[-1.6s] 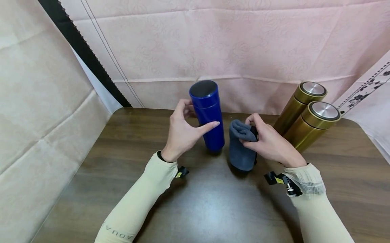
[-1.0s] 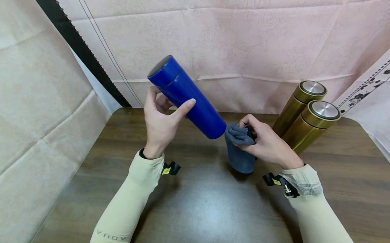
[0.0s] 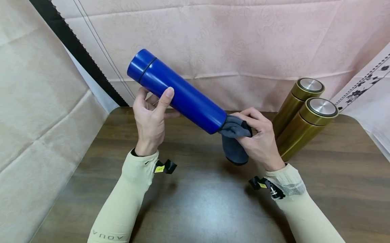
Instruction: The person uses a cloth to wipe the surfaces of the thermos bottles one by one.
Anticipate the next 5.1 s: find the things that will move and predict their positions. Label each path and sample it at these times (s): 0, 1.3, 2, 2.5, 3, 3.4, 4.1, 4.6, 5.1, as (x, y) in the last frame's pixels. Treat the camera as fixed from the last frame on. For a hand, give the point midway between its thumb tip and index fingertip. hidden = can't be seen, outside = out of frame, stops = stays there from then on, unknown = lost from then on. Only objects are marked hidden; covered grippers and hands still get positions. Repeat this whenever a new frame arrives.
blue thermos bottle: (177, 92) (181, 94) (182, 95) (184, 95) (184, 95) (187, 96) (182, 94) (186, 96) (212, 110)
dark gray cloth: (235, 138) (227, 147) (236, 144) (230, 151) (240, 144) (233, 149) (242, 146) (256, 138) (290, 164)
left hand: (164, 86) (167, 89) (168, 87) (172, 90) (171, 88) (171, 89) (169, 88) (175, 91) (208, 105)
right hand: (227, 124) (220, 130) (226, 127) (219, 137) (230, 127) (224, 131) (229, 130) (250, 119) (286, 141)

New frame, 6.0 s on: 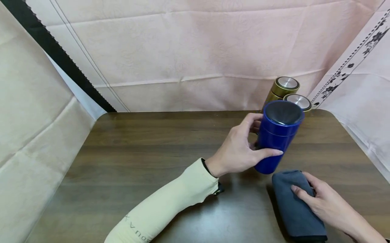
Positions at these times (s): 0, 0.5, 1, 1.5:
blue thermos bottle: (276, 137) (298, 144) (297, 148) hidden
dark gray cloth: (297, 205) (288, 214) (285, 213) hidden
left hand: (274, 135) (297, 142) (295, 145) unknown
right hand: (290, 184) (286, 189) (284, 190) unknown

